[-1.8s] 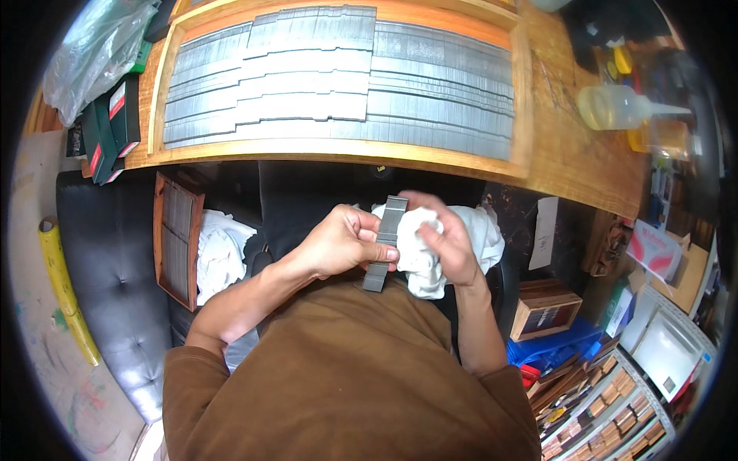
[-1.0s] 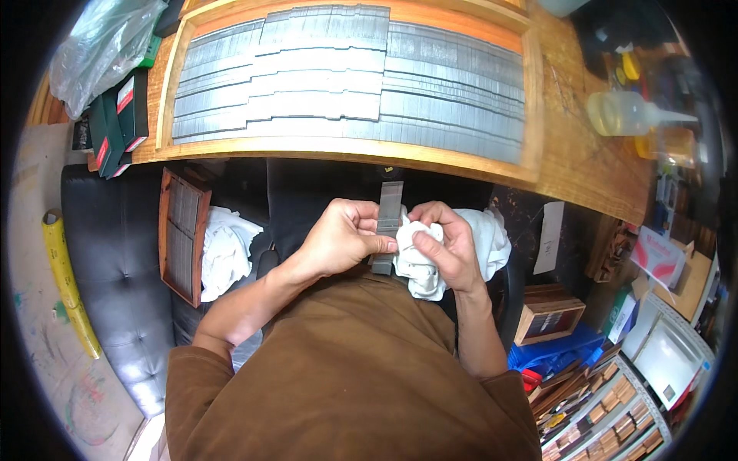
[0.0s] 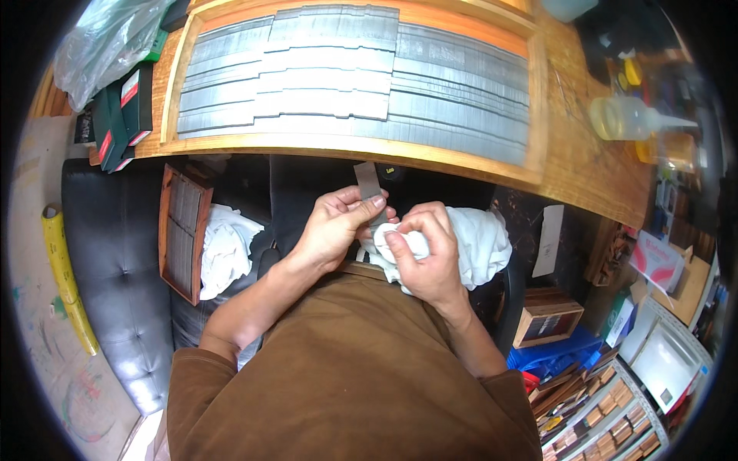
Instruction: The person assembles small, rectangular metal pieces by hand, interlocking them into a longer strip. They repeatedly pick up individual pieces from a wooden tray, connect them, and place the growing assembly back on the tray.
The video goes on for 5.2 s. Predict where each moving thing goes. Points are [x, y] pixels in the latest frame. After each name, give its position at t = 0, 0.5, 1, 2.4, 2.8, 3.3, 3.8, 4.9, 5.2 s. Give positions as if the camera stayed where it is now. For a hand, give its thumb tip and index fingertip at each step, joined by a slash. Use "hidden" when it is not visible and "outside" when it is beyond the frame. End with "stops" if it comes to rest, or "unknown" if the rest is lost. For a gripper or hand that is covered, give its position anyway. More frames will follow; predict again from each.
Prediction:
stack of thin grey metal strips: [374, 202] [356, 196] [384, 226] [388, 267] [386, 243] [371, 201] [345, 223] [343, 234] [343, 236]
white wiping cloth: [452, 247] [449, 250] [474, 238] stops
left hand: [380, 198]/[384, 196] [351, 180]/[360, 179] [389, 219]/[400, 219] [404, 245]/[410, 250] [403, 224]/[406, 229] [383, 202]/[380, 211] [342, 227]/[352, 221] [344, 234]/[358, 221] [345, 235]/[358, 222]
right hand: [390, 235]/[404, 232] [404, 237]/[416, 238] [391, 298]/[392, 286] [387, 208]/[383, 208] [392, 187]/[381, 197] [377, 194]/[372, 185] [337, 230]/[336, 212] [343, 236]/[342, 220] [344, 238]/[346, 224]

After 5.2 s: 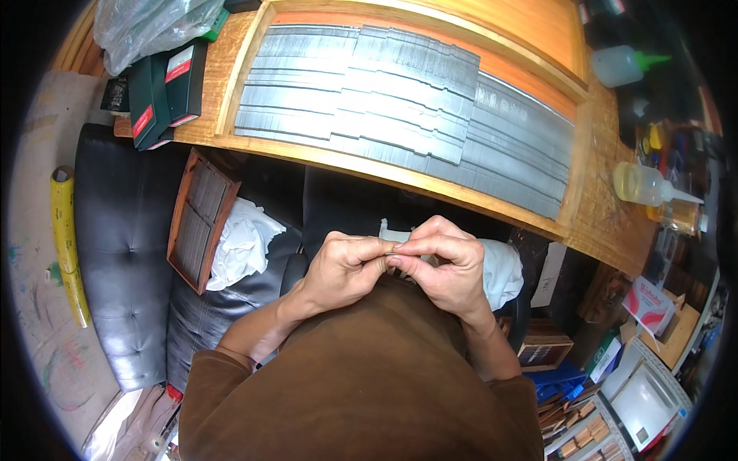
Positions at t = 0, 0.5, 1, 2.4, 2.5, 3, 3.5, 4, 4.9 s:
stack of thin grey metal strips: [390, 258] [394, 258] [404, 257] [428, 280] [442, 284] [522, 239] [438, 289] [416, 247] [400, 261]
left hand: [389, 256]/[404, 247] [397, 260]/[410, 247] [406, 258]/[418, 245] [430, 278]/[447, 265] [435, 280]/[457, 269] [512, 237]/[539, 228] [459, 270]/[461, 270] [430, 251]/[429, 250] [407, 262]/[413, 257]
right hand: [392, 261]/[397, 249] [398, 259]/[405, 249] [411, 255]/[417, 249] [432, 281]/[439, 266] [444, 286]/[454, 272] [523, 234]/[542, 227] [454, 247]/[451, 243] [420, 245]/[421, 233] [401, 263]/[405, 252]

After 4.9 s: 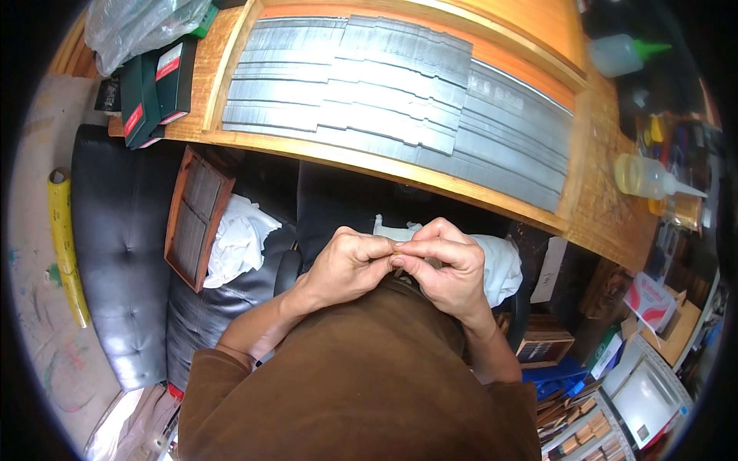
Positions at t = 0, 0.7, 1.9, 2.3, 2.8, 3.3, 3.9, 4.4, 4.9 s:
stack of thin grey metal strips: [393, 256] [393, 257] [398, 255] [409, 257] [436, 267] [431, 250] [428, 241] [427, 239] [413, 242]
single thin grey metal strip: hidden hidden hidden [440, 260] [560, 277] hidden hidden hidden hidden
left hand: [401, 258]/[407, 252] [402, 262]/[409, 252] [406, 261]/[412, 251] [410, 257]/[417, 240] [442, 268]/[454, 250] [441, 264]/[443, 256] [446, 222]/[446, 229] [445, 226]/[441, 232] [429, 228]/[425, 236]
right hand: [394, 259]/[398, 247] [396, 259]/[401, 250] [403, 256]/[404, 248] [456, 256]/[460, 250] [574, 265]/[578, 259] [430, 258]/[442, 237] [399, 304]/[400, 291] [395, 301]/[396, 290] [430, 229]/[428, 208]

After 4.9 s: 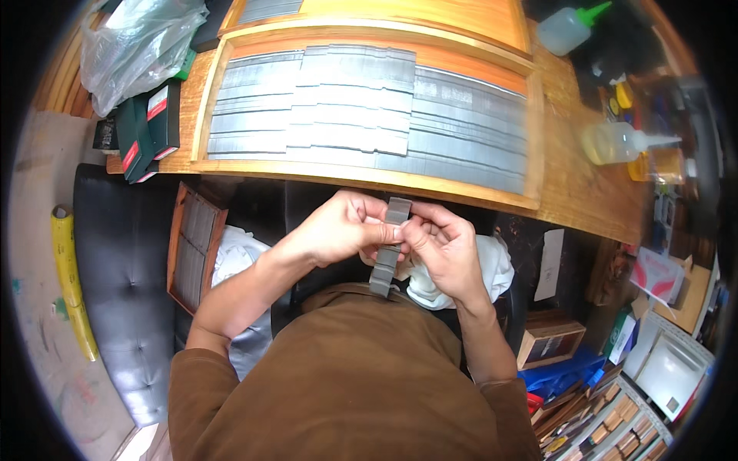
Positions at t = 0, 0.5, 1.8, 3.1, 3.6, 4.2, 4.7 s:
stack of thin grey metal strips: [390, 245] [345, 247] [348, 249] [357, 251] [374, 257] [380, 241] [402, 190]
left hand: [402, 230]/[401, 238] [351, 251]/[356, 237] [355, 253]/[357, 240] [367, 254]/[373, 243] [387, 251]/[391, 253] [380, 245]/[387, 240] [404, 203]/[423, 180]
right hand: [404, 231]/[401, 212] [347, 249]/[341, 237] [358, 248]/[362, 241] [408, 245]/[408, 236] [383, 231]/[383, 224] [383, 240]/[380, 224] [392, 194]/[397, 171]

